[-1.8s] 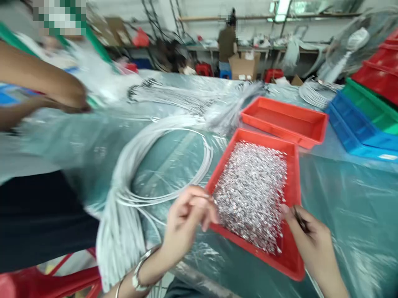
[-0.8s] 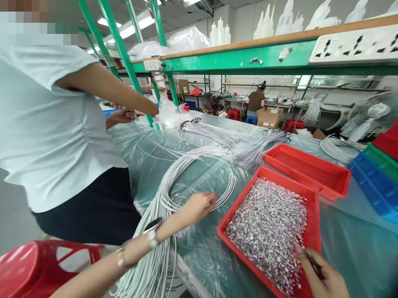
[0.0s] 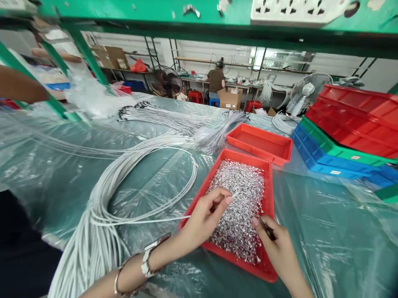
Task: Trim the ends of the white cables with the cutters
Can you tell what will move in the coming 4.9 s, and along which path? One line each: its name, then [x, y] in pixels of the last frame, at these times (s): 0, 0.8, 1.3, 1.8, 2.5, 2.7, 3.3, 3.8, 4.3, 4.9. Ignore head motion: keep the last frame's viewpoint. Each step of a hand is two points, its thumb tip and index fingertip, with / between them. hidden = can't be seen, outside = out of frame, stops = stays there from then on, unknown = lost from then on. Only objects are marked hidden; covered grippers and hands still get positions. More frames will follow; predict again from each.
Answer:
small dark cutters: [267, 229] [251, 228] [251, 232] [248, 233] [246, 231] [245, 230] [243, 229] [258, 228] [264, 232] [264, 231]
white cable: [159, 220] [171, 216] [171, 216] [172, 214] [171, 215] [171, 216] [172, 215] stops
left hand: [228, 196]/[228, 201] [238, 225]/[240, 230] [238, 228]/[240, 231] [238, 223]/[237, 234] [238, 230]/[237, 236] [238, 231]/[237, 237] [235, 229]/[238, 234] [237, 227]/[234, 237] [238, 231]/[236, 241] [241, 236]/[236, 242]
right hand: [253, 220]/[259, 236] [253, 224]/[245, 237] [251, 227]/[243, 240] [249, 226]/[239, 238] [245, 225]/[235, 231] [245, 224]/[235, 235] [243, 227]/[237, 229] [243, 226]/[241, 228] [244, 232]/[243, 236] [244, 233]/[245, 240]

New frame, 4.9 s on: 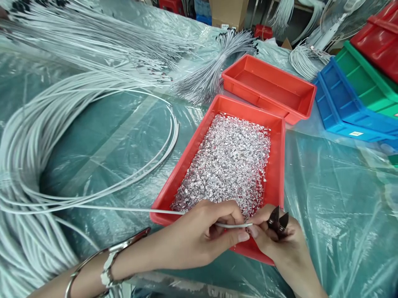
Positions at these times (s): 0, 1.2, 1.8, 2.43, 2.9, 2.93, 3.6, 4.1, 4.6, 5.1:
small dark cutters: [278, 223] [278, 230] [280, 228] [279, 231] [278, 232] [278, 231] [290, 204] [292, 239] [233, 277] [282, 219]
white cable: [129, 209] [131, 208] [134, 208] [136, 207] [139, 207] [139, 207] [125, 218] outside hidden hidden
left hand: [245, 231]/[236, 240] [243, 228]/[237, 244] [241, 235]/[239, 236] [239, 234]/[239, 249] [241, 234]/[243, 250] [242, 235]/[244, 251] [243, 242]/[242, 249] outside unknown
right hand: [248, 223]/[249, 232] [245, 228]/[245, 234] [248, 227]/[244, 234] [248, 228]/[245, 240] [252, 231]/[247, 240] [253, 230]/[248, 239] [269, 196]/[271, 208] [262, 233]/[258, 232] [226, 272]/[215, 262] [269, 215]/[259, 201]

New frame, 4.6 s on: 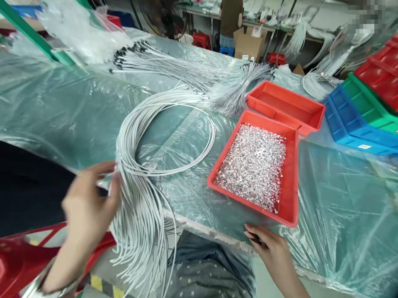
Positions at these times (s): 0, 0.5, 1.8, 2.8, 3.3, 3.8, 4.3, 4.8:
small dark cutters: [257, 240] [296, 194] [274, 183] [268, 187] [265, 187] [285, 186] [290, 189] [288, 189]
white cable: hidden [169, 172] [197, 169] [200, 170] [201, 170] [202, 171] [202, 172] [205, 170]
right hand: [252, 236]/[243, 230] [287, 191]/[279, 184] [274, 181]/[263, 179] [271, 181]/[262, 186] [267, 183]/[254, 185] [266, 183]/[261, 188] [265, 186]/[269, 192] [266, 189]/[268, 196]

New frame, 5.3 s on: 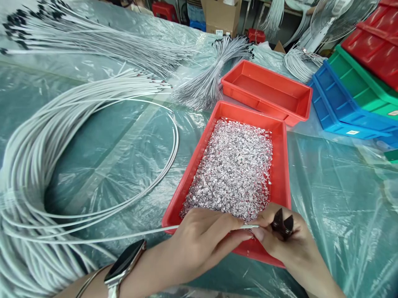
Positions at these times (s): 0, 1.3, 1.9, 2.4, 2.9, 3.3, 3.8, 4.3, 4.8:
small dark cutters: [282, 225] [286, 195] [285, 194] [281, 196] [283, 198] [276, 222] [276, 210] [258, 216] [256, 216]
white cable: hidden hidden hidden hidden [103, 221] [117, 244] [130, 230] [124, 232] [126, 231]
left hand: [244, 234]/[243, 232] [250, 246]/[253, 252] unknown
right hand: [249, 225]/[258, 237] [263, 188]/[272, 204] [263, 186]/[274, 202] [261, 189]/[272, 201] [265, 188]/[275, 204] [255, 209]/[259, 225] [284, 197]/[260, 211] [264, 209]/[251, 214] [264, 210]/[251, 213]

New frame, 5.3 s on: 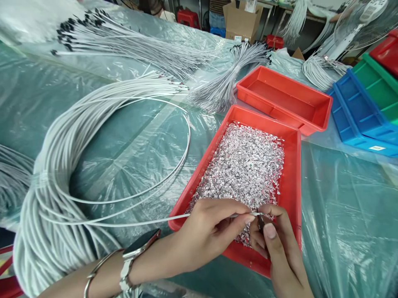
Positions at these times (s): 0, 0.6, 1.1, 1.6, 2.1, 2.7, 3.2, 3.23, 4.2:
small dark cutters: [262, 226] [259, 225] [259, 223] [268, 219] [294, 237] [293, 231] [290, 231] [290, 230] [291, 214]
white cable: [141, 223] [142, 222] [144, 221] [145, 223] [148, 220] stops
left hand: [250, 218]/[254, 229] [250, 220]/[254, 227] [249, 225]/[252, 225] [243, 220]/[248, 222] [252, 231]/[256, 227] [254, 230]/[257, 231] [250, 231]/[242, 238] [250, 230]/[242, 239] [254, 247]/[254, 259]
right hand: [268, 218]/[257, 218] [263, 217]/[253, 217] [262, 215]/[250, 215] [262, 222]/[253, 210] [256, 227]/[256, 229] [257, 228]/[257, 237] [259, 227]/[256, 236] [259, 226]/[255, 236] [266, 205]/[261, 209]

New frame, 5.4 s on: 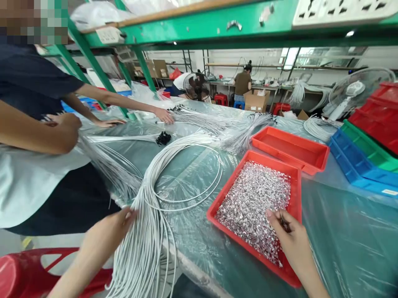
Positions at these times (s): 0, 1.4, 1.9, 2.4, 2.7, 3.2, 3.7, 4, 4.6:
small dark cutters: [284, 223] [270, 217] [268, 219] [267, 219] [267, 219] [266, 219] [266, 223] stops
left hand: [145, 211]/[140, 218] [255, 209]/[254, 214] [255, 211]/[255, 217] [256, 213]/[255, 221] [256, 216]/[255, 222] [256, 217]/[259, 220] [256, 224]/[262, 224] [255, 229]/[259, 231] [255, 227]/[261, 230]
right hand: [266, 212]/[278, 228] [271, 211]/[264, 221] [269, 211]/[261, 222] [270, 210]/[260, 222] [269, 210]/[260, 223] [270, 212]/[258, 223] [266, 216]/[255, 223] [270, 216]/[260, 223] [268, 218]/[256, 218]

